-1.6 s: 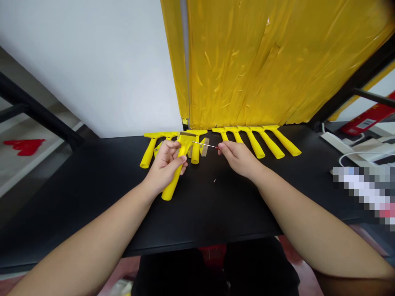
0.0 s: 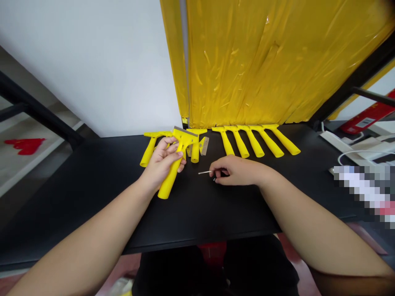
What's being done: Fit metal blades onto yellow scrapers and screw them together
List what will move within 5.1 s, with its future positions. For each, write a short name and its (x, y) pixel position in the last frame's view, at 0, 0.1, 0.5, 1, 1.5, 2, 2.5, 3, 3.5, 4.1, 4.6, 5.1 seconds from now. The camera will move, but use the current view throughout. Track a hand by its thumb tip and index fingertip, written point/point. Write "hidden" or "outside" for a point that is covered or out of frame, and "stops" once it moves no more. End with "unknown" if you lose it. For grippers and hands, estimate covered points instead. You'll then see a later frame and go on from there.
yellow scraper with fitted blade: (175, 164) (175, 165) (180, 170) (188, 181) (188, 181) (182, 168) (181, 170) (181, 171) (178, 168) stops
small red-handled screwdriver: (213, 171) (213, 177) (211, 163) (211, 157) (211, 158) (215, 147) (213, 151) (212, 151) (212, 149) (212, 144) (213, 148) (212, 148)
left hand: (185, 154)/(177, 143) (185, 154)/(178, 142) (192, 160)/(188, 149) (202, 173)/(204, 160) (204, 174)/(203, 162) (192, 157)/(184, 147) (193, 159)/(186, 148) (194, 159)/(187, 149) (190, 157)/(184, 148) stops
right hand: (218, 180)/(214, 181) (218, 184)/(213, 184) (211, 168)/(211, 169) (206, 161)/(206, 159) (208, 161)/(211, 159) (216, 151)/(218, 151) (214, 155)/(214, 156) (213, 155)/(214, 156) (213, 154)/(218, 151) (215, 145)/(219, 150) (217, 142)/(221, 155) (215, 145)/(218, 157)

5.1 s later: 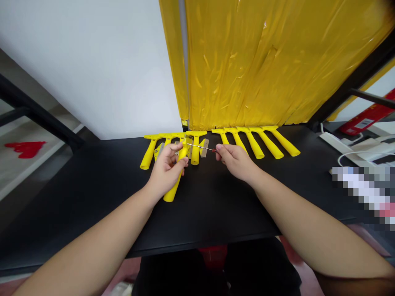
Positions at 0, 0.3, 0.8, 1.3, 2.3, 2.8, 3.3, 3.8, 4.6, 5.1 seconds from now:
yellow scraper with fitted blade: (178, 169) (179, 168) (178, 168) (177, 165) (175, 162) (176, 162) (181, 165) (195, 161) (211, 147) (212, 146)
small red-handled screwdriver: (212, 150) (212, 149) (211, 150) (212, 154) (210, 176) (217, 177) stops
left hand: (190, 159)/(183, 150) (191, 161)/(183, 151) (189, 162)/(182, 152) (185, 161)/(180, 159) (181, 154)/(173, 146) (181, 152)/(172, 143) (185, 155)/(177, 145) (187, 157)/(178, 151) (193, 170)/(201, 165) (217, 166)/(218, 151)
right hand: (215, 147)/(218, 159) (215, 145)/(219, 159) (213, 149)/(217, 159) (212, 149)/(221, 161) (214, 180)/(212, 178) unknown

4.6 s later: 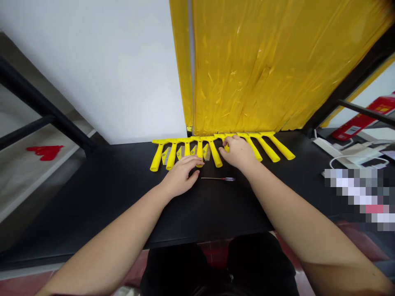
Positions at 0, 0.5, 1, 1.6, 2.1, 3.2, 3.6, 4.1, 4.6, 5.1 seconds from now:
yellow scraper handle: (200, 150) (200, 150) (200, 150) (200, 150) (200, 150) (200, 150) (203, 141) (200, 144) (206, 139) (228, 143)
left hand: (198, 172)/(205, 167) (220, 168)/(220, 155) (220, 162)/(220, 154) (205, 152)/(201, 148) (207, 155)/(203, 152) (207, 154)/(203, 150) (205, 153)/(201, 151) (201, 147)/(199, 143) (202, 140)/(202, 134) (223, 158)/(219, 144)
right hand: (220, 149)/(222, 147) (224, 155)/(225, 148) (225, 155)/(225, 149) (215, 158)/(213, 153) (212, 164)/(212, 149) (214, 162)/(215, 147) (220, 154)/(218, 146) (219, 156)/(215, 151) (220, 148)/(217, 148) (218, 140)/(220, 142)

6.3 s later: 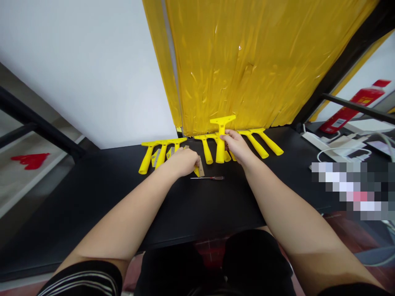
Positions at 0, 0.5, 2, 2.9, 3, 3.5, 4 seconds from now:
yellow scraper handle: (221, 140) (219, 140) (183, 155) (182, 165) (183, 166) (185, 164) (188, 166)
metal blade: (201, 167) (206, 179) (198, 181) (215, 157) (215, 156) (214, 155) (210, 152)
yellow clamp plate: (197, 170) (203, 183) (203, 188) stops
left hand: (192, 166)/(197, 169) (196, 178)/(198, 181) (185, 158)/(186, 155) (187, 167)/(185, 162) (190, 168)/(188, 162) (189, 164)/(193, 154) (190, 167)/(197, 159)
right hand: (220, 137)/(219, 135) (217, 139)/(217, 136) (209, 187)/(206, 181) (213, 166)/(215, 165) (212, 160)/(216, 162) (209, 155)/(216, 158) (211, 150)/(210, 153)

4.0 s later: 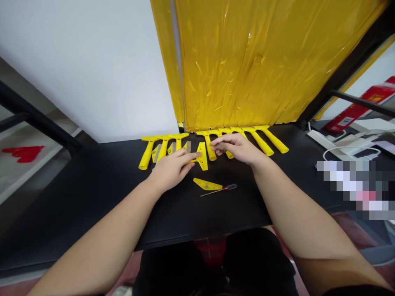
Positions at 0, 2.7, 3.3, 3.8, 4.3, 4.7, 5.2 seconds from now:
small red-handled screwdriver: (220, 191) (220, 191) (241, 168) (239, 171) stops
metal blade: (214, 148) (204, 160) (203, 159) (203, 159) (203, 159) (204, 160) (206, 168)
yellow clamp plate: (207, 185) (207, 185) (207, 185) (204, 187) (207, 181) (217, 151) (205, 157)
right hand: (214, 145)/(213, 149) (247, 205)/(235, 196) (248, 171)/(245, 170) (214, 192)/(208, 189) (221, 182)/(213, 178) (216, 147)/(219, 137) (202, 157)/(210, 152)

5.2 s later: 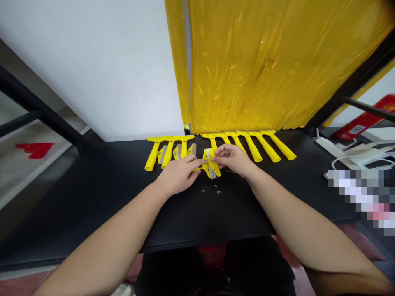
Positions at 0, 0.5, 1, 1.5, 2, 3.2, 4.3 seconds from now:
metal blade: (212, 172) (213, 174) (215, 175) (214, 176) (215, 177) (217, 165) (218, 163)
left hand: (199, 171)/(206, 163) (201, 172)/(207, 164) (202, 172)/(208, 165) (202, 171)/(210, 167) (202, 171)/(211, 166) (201, 171)/(210, 167) (202, 171)/(213, 169)

